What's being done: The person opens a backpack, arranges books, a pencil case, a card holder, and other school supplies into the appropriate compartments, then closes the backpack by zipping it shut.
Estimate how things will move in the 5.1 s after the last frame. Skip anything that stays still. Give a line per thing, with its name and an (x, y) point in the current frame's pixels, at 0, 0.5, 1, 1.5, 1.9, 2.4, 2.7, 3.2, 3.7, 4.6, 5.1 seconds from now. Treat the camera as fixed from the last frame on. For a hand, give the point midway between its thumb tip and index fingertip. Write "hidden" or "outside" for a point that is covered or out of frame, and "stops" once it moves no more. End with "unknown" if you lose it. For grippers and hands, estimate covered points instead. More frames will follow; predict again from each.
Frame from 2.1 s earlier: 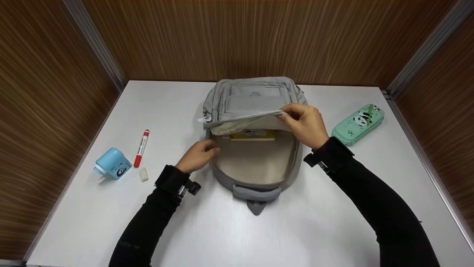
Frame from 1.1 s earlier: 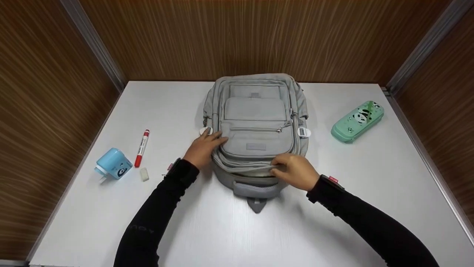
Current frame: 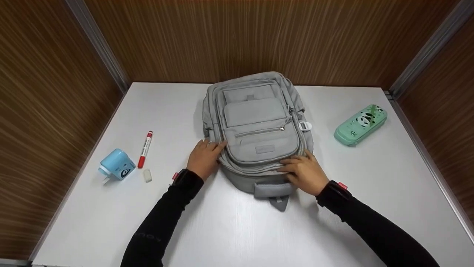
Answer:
left hand: (226, 149) (240, 158) (245, 158) (224, 127) (226, 134) (234, 147) (240, 155) (245, 156) (254, 166) (251, 166) (241, 165)
right hand: (287, 172) (305, 158) (307, 147) (266, 167) (273, 164) (290, 154) (297, 147) (291, 156) (271, 182) (280, 183) (284, 178)

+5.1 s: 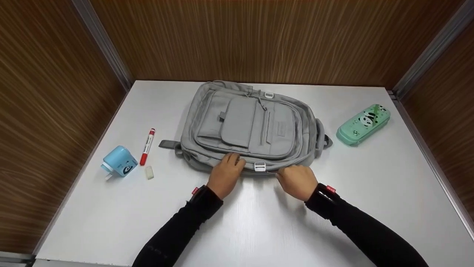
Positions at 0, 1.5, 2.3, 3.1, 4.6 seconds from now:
gray backpack: (250, 130) (235, 126) (235, 126) (236, 135) (240, 138)
left hand: (242, 163) (243, 153) (278, 169) (271, 190) (272, 181)
right hand: (285, 176) (299, 171) (297, 170) (320, 159) (316, 169)

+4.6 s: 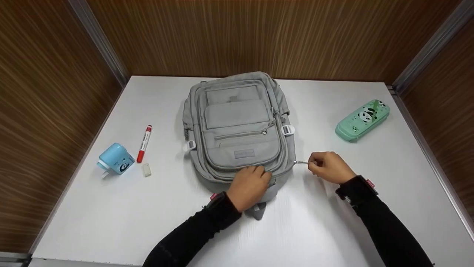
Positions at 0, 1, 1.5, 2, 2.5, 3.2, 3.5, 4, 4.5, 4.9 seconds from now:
gray backpack: (238, 135) (239, 139) (243, 136) (243, 136) (243, 136) (243, 136) (243, 136) (248, 135) (252, 133) (253, 133)
left hand: (270, 178) (241, 188) (222, 180) (220, 177) (222, 181) (213, 179) (214, 179) (226, 182) (242, 180) (261, 178)
right hand: (315, 165) (313, 155) (313, 153) (310, 156) (306, 149) (286, 145) (293, 142) (294, 141) (289, 157) (288, 166)

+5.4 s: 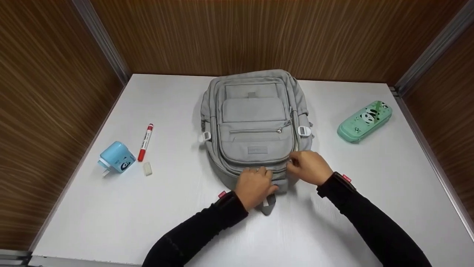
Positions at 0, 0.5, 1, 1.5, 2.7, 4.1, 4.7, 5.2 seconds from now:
left hand: (274, 179) (226, 146) (237, 158) (239, 163) (272, 164) (231, 155) (238, 161) (244, 161)
right hand: (296, 163) (311, 155) (310, 159) (307, 170) (286, 173) (291, 167) (270, 166) (247, 167)

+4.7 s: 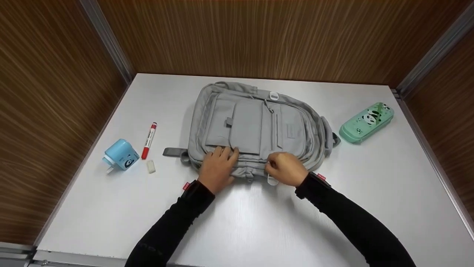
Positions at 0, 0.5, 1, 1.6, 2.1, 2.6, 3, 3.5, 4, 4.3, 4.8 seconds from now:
left hand: (240, 160) (247, 160) (258, 166) (261, 163) (244, 154) (230, 146) (260, 161) (258, 161) (245, 153) (235, 145) (226, 137)
right hand: (273, 165) (250, 166) (288, 136) (301, 140) (294, 153) (282, 163) (306, 132) (312, 137) (306, 146) (296, 154) (281, 164)

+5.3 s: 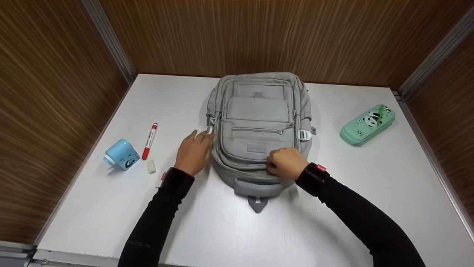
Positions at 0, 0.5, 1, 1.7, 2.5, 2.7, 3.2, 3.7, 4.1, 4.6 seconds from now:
blue panda pencil sharpener: (122, 155) (120, 147) (124, 152) (125, 152) (190, 145) (215, 143) (242, 126) (246, 127) (246, 124) hidden
left hand: (215, 138) (144, 139) (125, 151) (125, 150) (196, 142) (220, 140) (241, 127) (244, 125) (244, 119) unknown
right hand: (276, 167) (275, 158) (278, 147) (283, 128) (286, 108) (286, 107) (288, 108) (289, 111) (289, 114) (289, 119)

